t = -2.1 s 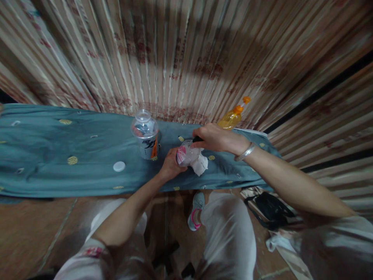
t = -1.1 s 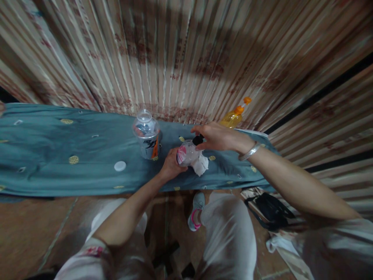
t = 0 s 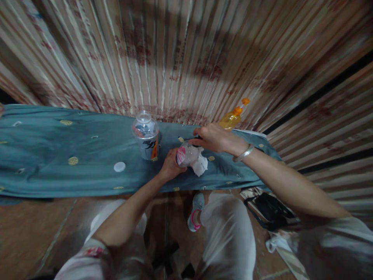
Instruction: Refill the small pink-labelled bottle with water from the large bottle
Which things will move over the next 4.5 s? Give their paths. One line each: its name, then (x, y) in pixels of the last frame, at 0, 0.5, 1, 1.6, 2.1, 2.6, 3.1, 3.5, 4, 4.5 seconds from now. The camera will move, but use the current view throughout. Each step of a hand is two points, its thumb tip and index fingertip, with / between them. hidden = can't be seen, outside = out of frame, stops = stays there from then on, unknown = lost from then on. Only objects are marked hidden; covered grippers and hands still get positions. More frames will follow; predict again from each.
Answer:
small pink-labelled bottle: hidden (186, 155) (186, 156) (188, 152) (220, 145) (225, 142) stops
black bottle cap: (198, 138) (197, 139) (197, 140) (195, 136) (231, 130) (231, 129) (237, 128) stops
right hand: (192, 142)/(194, 137) (193, 144)/(189, 136) (194, 144)/(193, 142) (182, 157)/(190, 137) (212, 150)/(217, 144) (223, 146)/(224, 139) (225, 144)/(227, 140) unknown

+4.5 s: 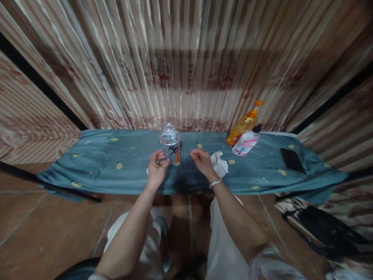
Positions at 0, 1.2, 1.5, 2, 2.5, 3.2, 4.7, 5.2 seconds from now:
large clear bottle with orange label: (171, 144) (171, 144) (171, 144) (170, 147) (173, 144) (182, 146) (176, 148) (177, 146)
white bottle cap: (148, 171) (173, 171) (180, 169) (191, 148) (170, 126) (188, 132) (185, 141) (186, 137)
left hand: (168, 156)/(163, 150) (176, 173)/(172, 161) (179, 176)/(184, 161) (179, 162)/(158, 144) (180, 150)/(164, 135) (185, 154)/(175, 138) (180, 157)/(169, 140) (182, 155)/(171, 138)
right hand: (190, 153)/(188, 154) (176, 170)/(174, 166) (179, 174)/(177, 172) (188, 151)/(189, 146) (174, 131)/(168, 128) (184, 137)/(190, 133) (182, 150)/(185, 140) (181, 143)/(188, 138)

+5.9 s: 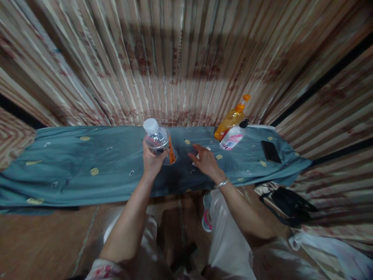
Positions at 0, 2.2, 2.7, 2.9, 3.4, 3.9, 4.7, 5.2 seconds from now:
large clear bottle with orange label: (161, 145) (173, 154) (176, 157) (173, 152) (163, 146) (164, 146) (159, 144) (175, 155)
white bottle cap: (151, 125) (167, 124) (199, 147) (167, 125) (135, 119) (133, 123) (131, 121) (168, 127)
crumpled white tissue: (197, 159) (187, 144) (178, 140) (194, 144) (186, 172) (181, 173) (178, 180) (195, 149)
left hand: (169, 150)/(151, 136) (180, 155)/(167, 142) (182, 166)/(175, 147) (180, 158)/(163, 140) (165, 144)/(152, 139) (162, 142)/(154, 141) (164, 144)/(150, 138) (181, 160)/(166, 141)
right hand: (190, 153)/(191, 145) (184, 148)/(181, 138) (180, 142)/(177, 142) (183, 140)/(183, 141) (187, 162)/(186, 166) (184, 160)/(183, 163) (182, 168)/(182, 170) (186, 149)/(186, 149)

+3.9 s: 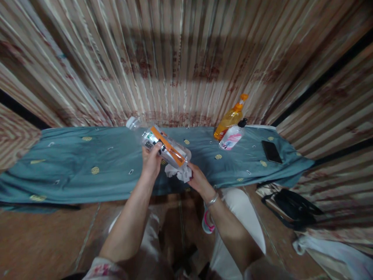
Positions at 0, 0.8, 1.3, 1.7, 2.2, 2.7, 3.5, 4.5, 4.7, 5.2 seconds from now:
large clear bottle with orange label: (162, 145) (158, 144) (174, 154) (161, 151) (145, 146) (145, 144) (147, 144) (148, 145) stops
white bottle cap: (132, 123) (130, 121) (167, 127) (151, 126) (130, 123) (132, 123) (137, 126) (137, 126) (143, 127) (142, 128)
crumpled white tissue: (179, 172) (175, 178) (191, 147) (190, 162) (209, 140) (207, 161) hidden (222, 159) (218, 160) (201, 141)
left hand: (160, 141)/(153, 140) (162, 143)/(149, 138) (180, 160)/(165, 141) unknown
right hand: (183, 159)/(181, 163) (181, 167)/(181, 169) (184, 148)/(184, 148) (181, 155)/(182, 160) (204, 142)/(202, 142) (213, 169)/(205, 169) unknown

